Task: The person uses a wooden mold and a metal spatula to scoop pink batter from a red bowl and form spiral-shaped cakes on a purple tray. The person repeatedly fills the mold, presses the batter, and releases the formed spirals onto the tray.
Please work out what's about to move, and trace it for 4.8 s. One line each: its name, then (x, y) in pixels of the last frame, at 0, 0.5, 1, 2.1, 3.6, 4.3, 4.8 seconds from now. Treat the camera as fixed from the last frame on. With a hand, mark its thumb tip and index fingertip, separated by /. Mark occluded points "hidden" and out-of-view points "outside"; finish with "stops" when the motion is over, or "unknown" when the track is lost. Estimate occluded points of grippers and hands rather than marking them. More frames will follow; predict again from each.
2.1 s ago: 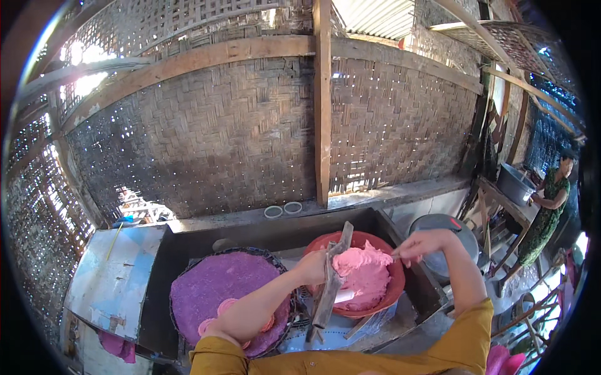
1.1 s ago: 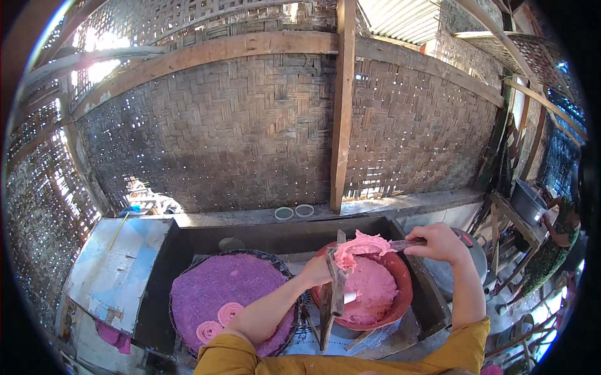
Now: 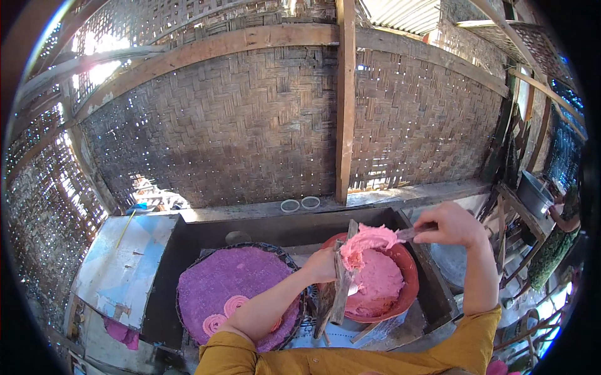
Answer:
wooden mold with copper tube: (344, 265) (342, 265) (338, 262) (331, 256) (342, 262) (334, 261) (328, 254)
metal spatula: (406, 234) (420, 244) (407, 256) (393, 245) (392, 254) (384, 260) (378, 273)
left hand: (349, 274)/(346, 254) (348, 275)/(346, 256) (343, 267)/(340, 258) (339, 264)/(335, 254) (347, 273)/(342, 259) (336, 262)/(335, 253) (335, 257)/(334, 248)
right hand: (422, 242)/(425, 227) (436, 250)/(437, 236) (418, 261)/(422, 251) (404, 251)/(409, 242) (397, 260)/(402, 250) (401, 264)/(398, 257) (381, 279)/(388, 273)

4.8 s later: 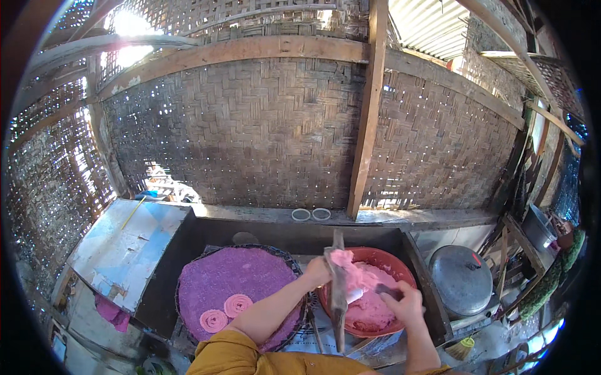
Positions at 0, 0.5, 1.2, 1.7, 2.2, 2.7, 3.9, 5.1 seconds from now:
wooden mold with copper tube: (336, 266) (337, 264) (249, 215) (180, 280) (206, 300) (215, 288) (208, 326) (142, 264)
wooden plunger with white rod: (334, 300) (335, 299) (304, 265) (306, 304) (258, 299) (227, 286) (198, 292) (153, 309)
metal spatula: (383, 290) (374, 296) hidden hidden (301, 328) stops
left hand: (343, 270)/(342, 261) (347, 271)/(341, 262) (271, 231)/(275, 220) (179, 276)/(206, 239) (211, 317)/(214, 294) (228, 311)/(222, 264) (188, 306)/(193, 278) (145, 290)/(171, 283)
right hand: (385, 296)/(393, 292) (377, 296)/(388, 289) (384, 308)/(387, 292) (338, 315)/(283, 304) (241, 337)/(269, 280) (228, 335)/(208, 299) (232, 327)/(242, 281) (342, 303)/(348, 295)

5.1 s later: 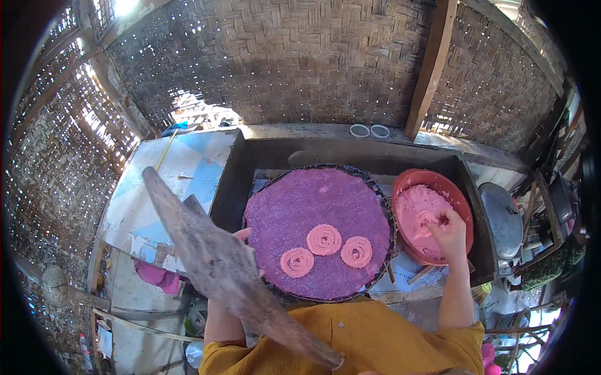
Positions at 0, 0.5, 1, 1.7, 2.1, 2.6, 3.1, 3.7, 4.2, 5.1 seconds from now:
wooden mold with copper tube: (199, 217) (321, 256) (393, 313) (339, 259) (333, 265) (338, 271) (328, 268) (331, 255) (317, 241) (365, 214)
wooden plunger with white rod: (225, 272) (367, 232) (453, 254) (370, 237) (365, 244) (373, 255) (362, 257) (369, 252) (352, 242) (401, 210)
left hand: (210, 250)/(240, 230) (313, 270)/(315, 206) (368, 290)/(398, 100) (274, 178)/(298, 172) (257, 185)/(284, 176) (245, 201)/(277, 188) (219, 205)/(247, 196) (237, 194)/(266, 189) (311, 237)/(316, 228) (300, 248)/(310, 251)
right hand: (428, 228)/(433, 220) (408, 279)/(349, 277) (454, 263)/(382, 282) (411, 261)/(376, 263) (420, 281)/(378, 264) (434, 296)/(396, 274) (429, 302)/(393, 274) (421, 302)/(396, 266) (394, 293)/(368, 256) (427, 275)/(397, 241)

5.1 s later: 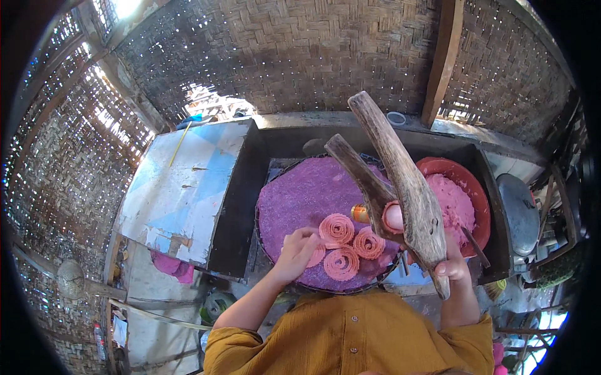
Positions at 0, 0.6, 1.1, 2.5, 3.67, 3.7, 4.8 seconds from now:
wooden mold with copper tube: (378, 204) (379, 207) (394, 196) (380, 234) (364, 227) (364, 226) (349, 215)
wooden plunger with white rod: (415, 202) (416, 200) (434, 194) (417, 217) (390, 214) (390, 216) (381, 210)
left hand: (312, 238)/(323, 241) (323, 282)/(324, 263) (320, 294)/(325, 269) (314, 123)/(372, 104) (286, 148)/(328, 120) (283, 148)/(325, 119) (249, 132)/(296, 99)
right hand: (440, 272)/(411, 234) (441, 272)/(411, 233) (452, 263)/(423, 225) (449, 260)/(404, 246) (437, 254)/(422, 253) (436, 259)/(422, 257) (427, 259)/(416, 239)

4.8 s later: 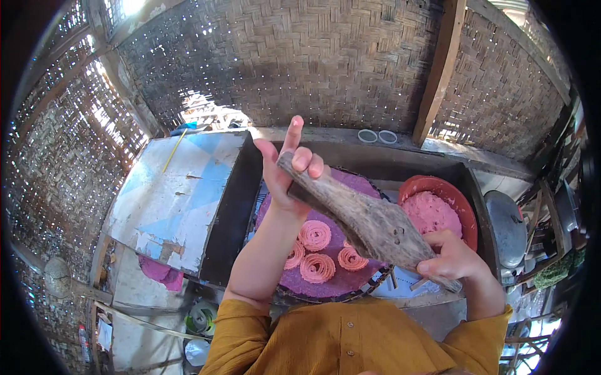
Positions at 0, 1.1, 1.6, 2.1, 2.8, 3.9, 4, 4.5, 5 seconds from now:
wooden mold with copper tube: (346, 230) (378, 255) (407, 234) (405, 236) (404, 237) (495, 220) (491, 224) (370, 247) (370, 247)
wooden plunger with white rod: (376, 225) (403, 253) (432, 232) (430, 234) (428, 235) (520, 224) (515, 223) (391, 237) (389, 236)
pink spiral cake: (352, 258) (359, 265) (355, 262) (355, 262) (354, 260) (441, 231) (444, 230) hidden hidden
left hand: (251, 146)/(301, 117) (368, 239)/(373, 256) (378, 235)/(368, 243) (361, 262)/(366, 247) (347, 299)/(358, 265) (435, 236)/(433, 217) (441, 214)/(435, 193) (312, 160)/(344, 155) (324, 177)/(333, 161)
right hand: (418, 271)/(407, 253) (442, 302)/(425, 281) (459, 285)/(440, 274) (456, 287)/(438, 274) (454, 287)/(434, 275) (514, 277)/(495, 247) (511, 279)/(490, 250) (414, 251)/(398, 272) (412, 251)/(407, 272)

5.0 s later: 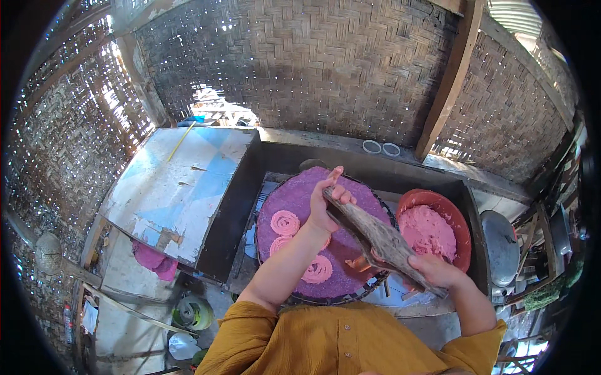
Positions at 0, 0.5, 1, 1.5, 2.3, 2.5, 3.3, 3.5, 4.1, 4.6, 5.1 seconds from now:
wooden mold with copper tube: (368, 251) (362, 240) (364, 239) (372, 251) (358, 241) (385, 220) (414, 209) (413, 210) (412, 223) (411, 228) (262, 260)
wooden plunger with white rod: (387, 242) (384, 233) (386, 229) (393, 245) (379, 231) (403, 210) (435, 203) (433, 205) (431, 217) (430, 221) (264, 251)
left hand: (330, 180)/(339, 165) (319, 165)/(329, 150) (319, 156)/(328, 141) (329, 171)/(337, 158) (308, 151)/(338, 143) (354, 193)/(367, 211) (338, 233)/(338, 235) (330, 250)/(332, 246) (337, 276)/(338, 272) (339, 272)/(340, 257) (274, 235)/(272, 221)
right hand: (408, 257)/(402, 279) (410, 262)/(408, 274) (416, 261)/(413, 266) (425, 275)/(422, 280) (409, 262)/(404, 261) (429, 249)/(416, 251) (457, 238)/(438, 248) (456, 243)/(436, 252) (452, 255)/(433, 263) (451, 260)/(429, 264) (370, 266)/(366, 252)

